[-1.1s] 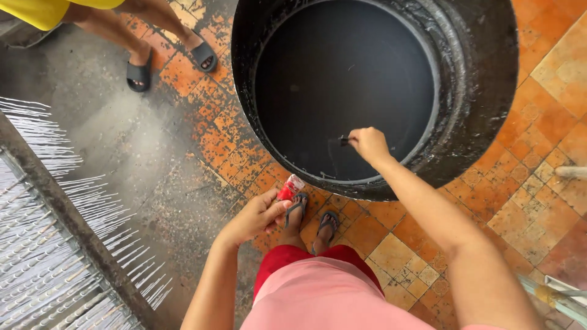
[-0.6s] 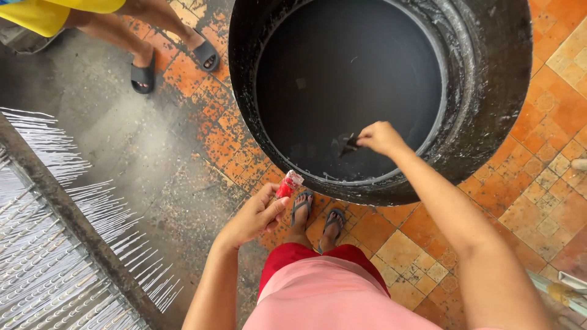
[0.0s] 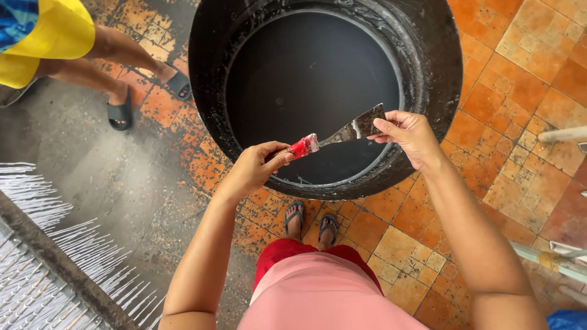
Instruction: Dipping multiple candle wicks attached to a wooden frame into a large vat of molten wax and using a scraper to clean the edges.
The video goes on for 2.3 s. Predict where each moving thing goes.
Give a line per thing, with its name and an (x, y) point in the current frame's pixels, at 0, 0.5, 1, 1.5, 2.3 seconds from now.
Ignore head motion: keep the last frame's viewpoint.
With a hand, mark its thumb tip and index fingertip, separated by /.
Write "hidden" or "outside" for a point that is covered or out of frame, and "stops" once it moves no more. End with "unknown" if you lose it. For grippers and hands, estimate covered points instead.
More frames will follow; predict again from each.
red scraper handle: (299, 148) (315, 153) (360, 160) (544, 169) outside
metal scraper blade: (360, 126) (362, 131) (393, 147) outside outside
left hand: (292, 156)/(292, 150) (307, 158)/(307, 154) (356, 167)/(351, 165) (545, 173)/(530, 174) outside
right hand: (376, 121)/(374, 122) (377, 129)/(375, 128) (402, 149)/(399, 150) outside outside

